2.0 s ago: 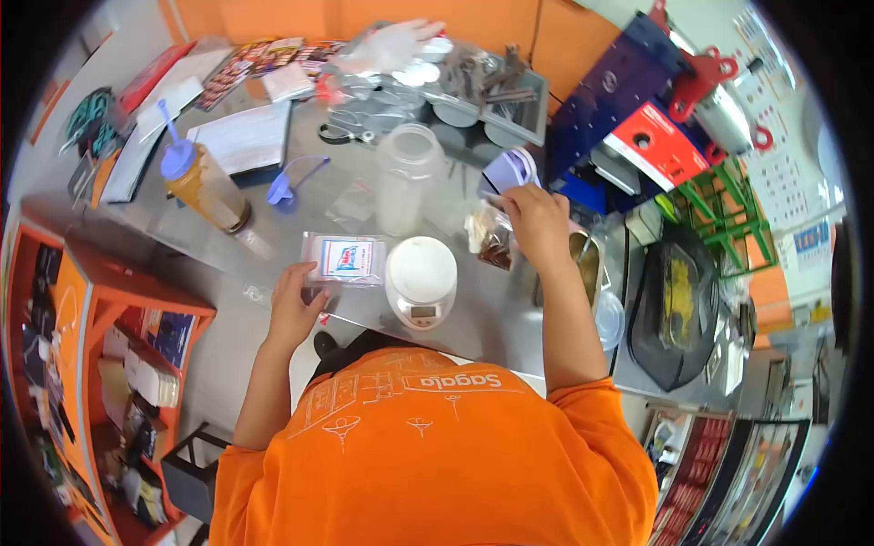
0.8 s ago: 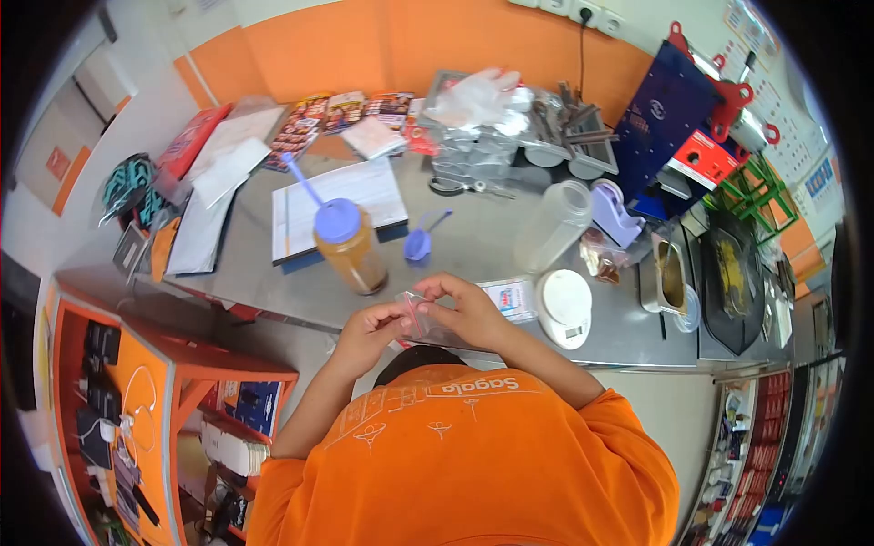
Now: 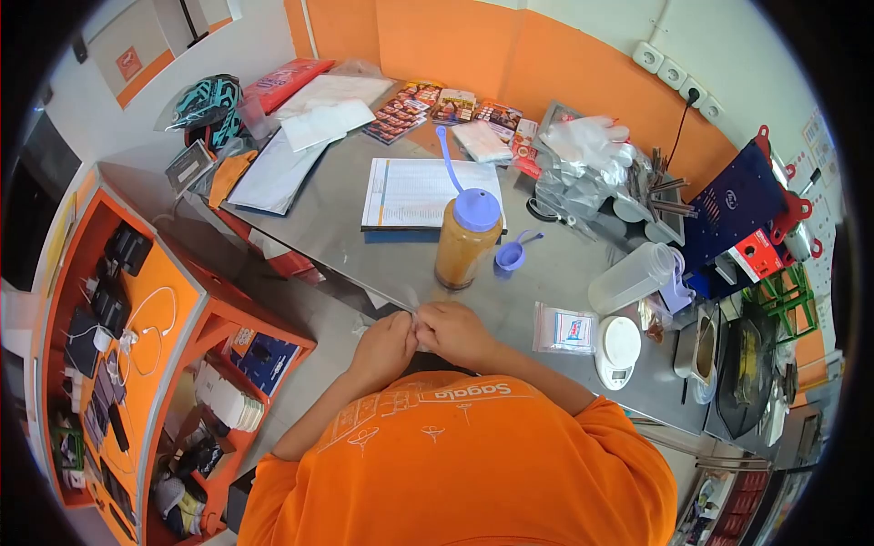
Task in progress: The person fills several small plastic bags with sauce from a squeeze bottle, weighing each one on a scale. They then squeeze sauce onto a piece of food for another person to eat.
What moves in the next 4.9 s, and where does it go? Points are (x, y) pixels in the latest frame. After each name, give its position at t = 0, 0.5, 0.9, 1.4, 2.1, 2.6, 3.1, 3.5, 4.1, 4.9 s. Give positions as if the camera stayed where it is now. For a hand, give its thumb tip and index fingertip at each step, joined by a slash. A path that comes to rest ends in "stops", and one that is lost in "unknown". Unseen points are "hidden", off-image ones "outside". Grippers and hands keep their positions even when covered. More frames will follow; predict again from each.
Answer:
sauce squeeze bottle with purple cap: (466, 242) (466, 242) (466, 242) (466, 242) (466, 242) (466, 242) (466, 242) (464, 247) (477, 219) (452, 197)
small clear zip bag: (414, 319) (433, 313) (426, 307) (422, 318) (414, 295) (421, 293) (375, 296) (368, 301) (379, 302) (371, 299)
left hand: (413, 329)/(406, 329) (430, 323)/(423, 320) (418, 330)/(411, 326) (437, 325)/(419, 301) (394, 312)/(390, 275) (366, 292)/(358, 257) (395, 300)/(381, 272) (392, 315)/(374, 281) (404, 312)/(375, 275) (400, 312)/(364, 277)
right hand: (419, 327)/(425, 326) (436, 325)/(443, 328) (444, 325)/(448, 322) (437, 320)/(442, 315) (432, 323)/(429, 280) (439, 326)/(433, 276) (475, 280)/(506, 237) (458, 288)/(456, 235) (520, 208)/(480, 186) (493, 186)/(440, 184)

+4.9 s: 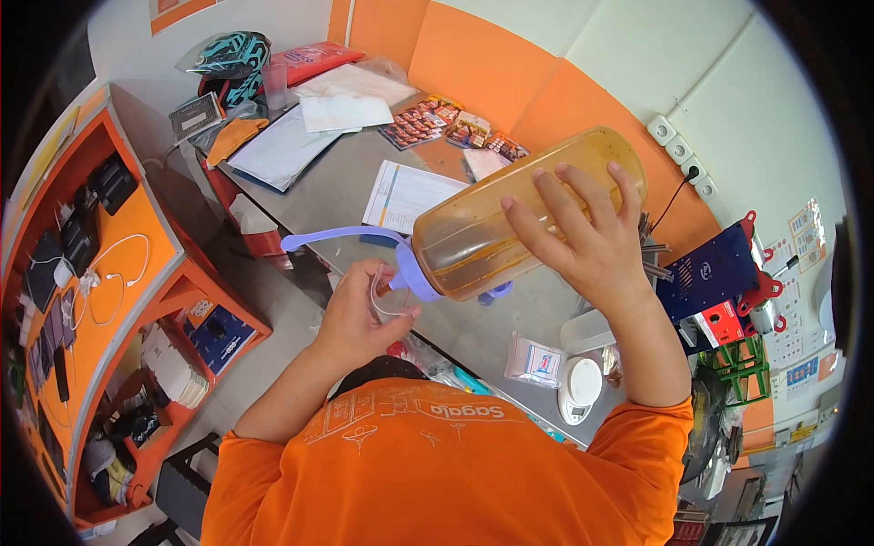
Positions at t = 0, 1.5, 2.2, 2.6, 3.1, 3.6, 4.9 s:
sauce squeeze bottle with purple cap: (516, 218) (536, 239) (490, 236) (484, 262) (492, 272) stops
small clear zip bag: (391, 296) (399, 275) (383, 263) (417, 246) (588, 287) (657, 355) (621, 390)
left hand: (412, 315)/(386, 273) (429, 287)/(411, 247) (419, 279)/(392, 240) (419, 225)/(415, 203) (629, 268)/(623, 258) (687, 354)/(682, 349) (650, 396)/(650, 395)
right hand: (544, 218)/(513, 205) (555, 250)/(554, 218) (514, 267)/(525, 198) (461, 287)/(512, 253) (645, 305)/(642, 300) (702, 376)/(700, 373) (655, 397)/(656, 396)

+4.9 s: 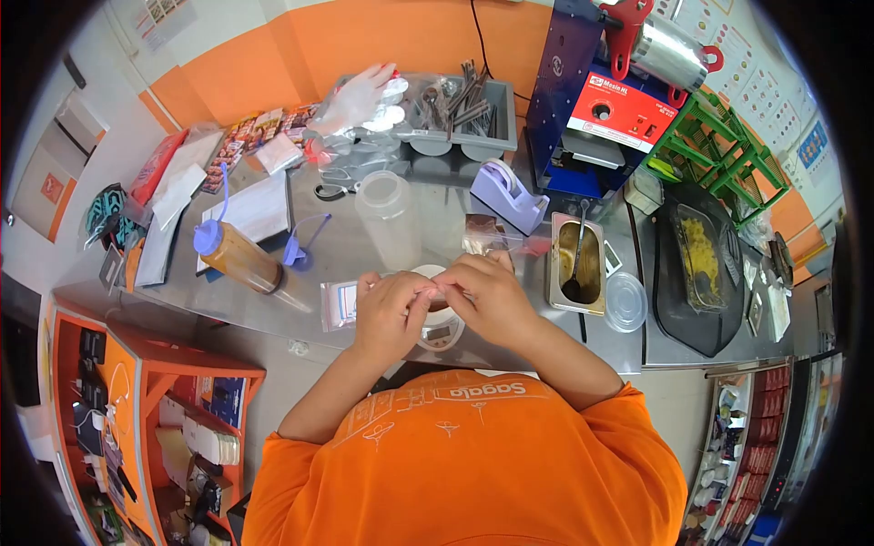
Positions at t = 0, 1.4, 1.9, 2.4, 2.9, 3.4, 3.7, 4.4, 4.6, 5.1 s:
pack of small zip bags with printed label: (343, 304) (343, 304) (361, 306) (365, 314) (360, 315) (362, 316) (364, 311) (367, 314) (372, 313) (349, 305)
small clear zip bag: (433, 295) (492, 247) (492, 247) (485, 244) (426, 284) (434, 282) (434, 282) (482, 247) stops
left hand: (432, 294)/(430, 293) (321, 308)/(321, 312) (337, 322)/(333, 318) (337, 323)/(327, 315) (326, 318)/(319, 315) (324, 320)/(326, 323) (319, 316)/(325, 317) (341, 324)/(335, 319) (348, 324)/(342, 316) (332, 310)/(329, 307)
right hand: (442, 293)/(440, 290) (415, 357)/(410, 347) (385, 337)/(370, 317) (480, 228)/(488, 224) (440, 274)/(438, 272) (477, 290)/(481, 267) (467, 276)/(472, 257) (466, 264)/(464, 245) (405, 337)/(394, 318) (352, 358)/(334, 329)

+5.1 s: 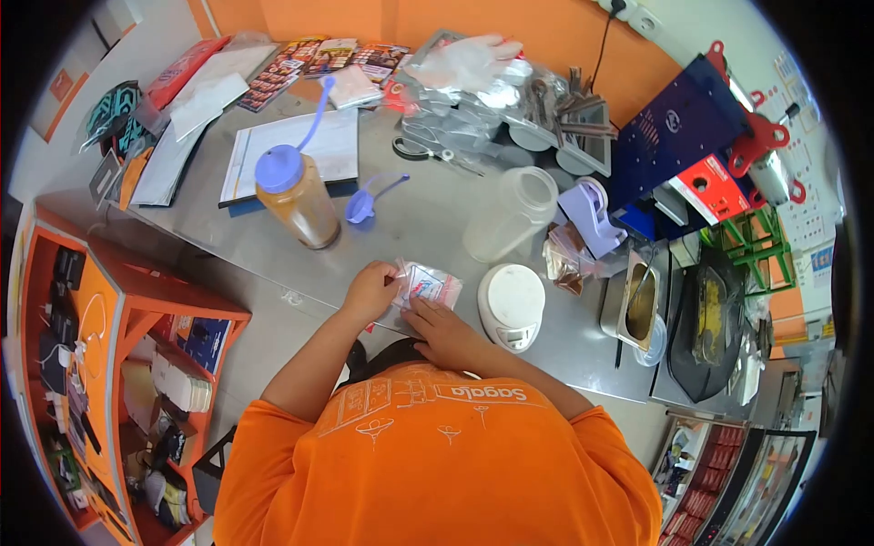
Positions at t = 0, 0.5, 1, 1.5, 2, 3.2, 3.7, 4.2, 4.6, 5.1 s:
pack of small zip bags with printed label: (425, 288) (425, 248) stops
small clear zip bag: hidden (350, 232) (252, 289) (234, 282) (247, 290) (247, 290) (235, 292) (233, 283) (213, 291) (187, 273)
left hand: (401, 288)/(395, 283) (331, 249)/(336, 253) (234, 275)/(242, 257) (235, 291)/(230, 269) (246, 308)/(248, 299) (247, 311)/(239, 314) (255, 298)/(231, 274) (204, 294)/(199, 267) (225, 286)/(211, 267) (206, 276)/(185, 257)
right hand: (419, 348)/(405, 312) (391, 298)/(405, 256) (290, 290)/(284, 267) (236, 284)/(244, 273) (246, 305)/(255, 304) (249, 293)/(254, 286) (234, 299)/(237, 292) (253, 298)/(238, 272) (239, 291)/(238, 262) (271, 231)/(311, 174)

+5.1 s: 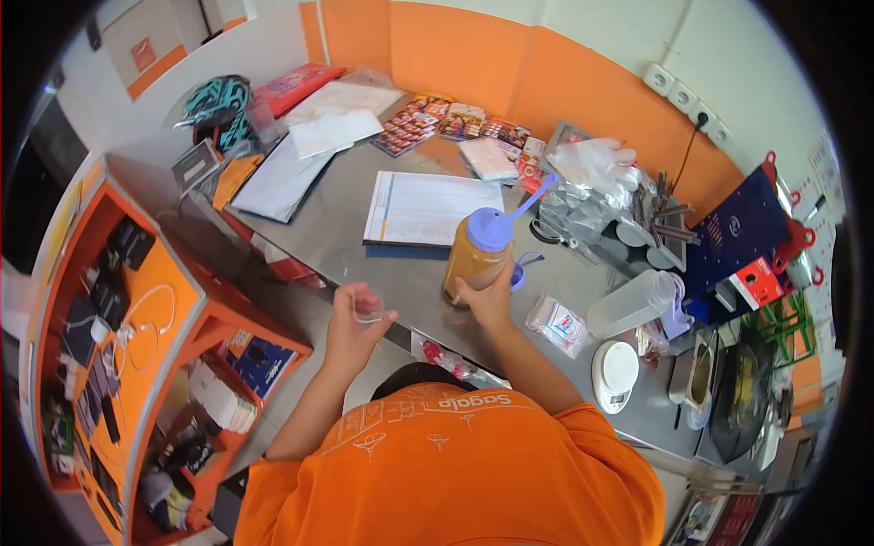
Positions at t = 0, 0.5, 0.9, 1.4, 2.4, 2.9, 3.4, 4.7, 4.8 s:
sauce squeeze bottle with purple cap: (478, 259) (475, 220) (452, 184) (438, 172) (472, 258) (481, 259) stops
small clear zip bag: (366, 307) (382, 299) (374, 297) (361, 300) (366, 280) (522, 272) (677, 306) (633, 369) (630, 371)
left hand: (392, 316)/(366, 290) (399, 313)/(372, 281) (399, 306)/(372, 263) (388, 300)/(356, 255) (404, 295)/(368, 260) (531, 280)/(513, 231) (699, 285)/(693, 278) (641, 368)/(641, 356) (636, 368)/(636, 356)
right hand: (454, 286)/(498, 243) (487, 230)/(446, 224) (454, 213)/(400, 231) (435, 195)/(387, 219) (451, 284)/(497, 239) (563, 272)/(573, 221) (719, 312)/(720, 312) (651, 376)/(654, 373) (648, 373)/(651, 373)

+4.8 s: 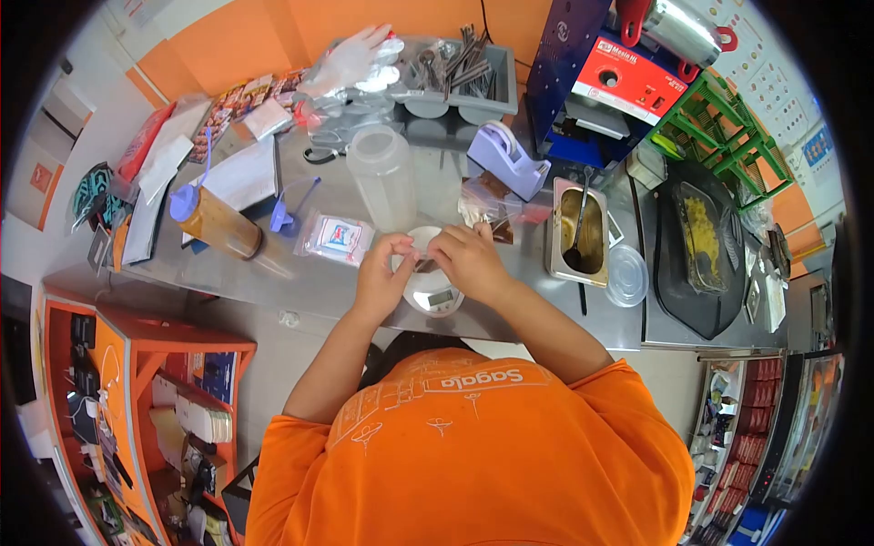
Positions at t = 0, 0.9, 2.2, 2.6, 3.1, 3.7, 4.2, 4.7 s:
pack of small zip bags with printed label: (336, 239) (336, 239) (336, 239) (336, 239) (339, 241) (347, 248) (358, 253) (357, 250)
small clear zip bag: (425, 261) (435, 250) (446, 241) (477, 211) (493, 215) stops
left hand: (415, 255)/(407, 239) (419, 263)/(408, 235) (307, 320)/(301, 313) (306, 275)/(296, 265) (318, 243)/(307, 234) (313, 243)/(312, 247) (338, 244)/(329, 245) (345, 245)/(333, 243)
right hand: (435, 256)/(438, 254) (434, 258)/(435, 237) (454, 234)/(451, 233) (464, 221)/(458, 202) (441, 316)/(438, 304) (449, 314)/(446, 303) (456, 316)/(454, 308) (465, 316)/(460, 303)

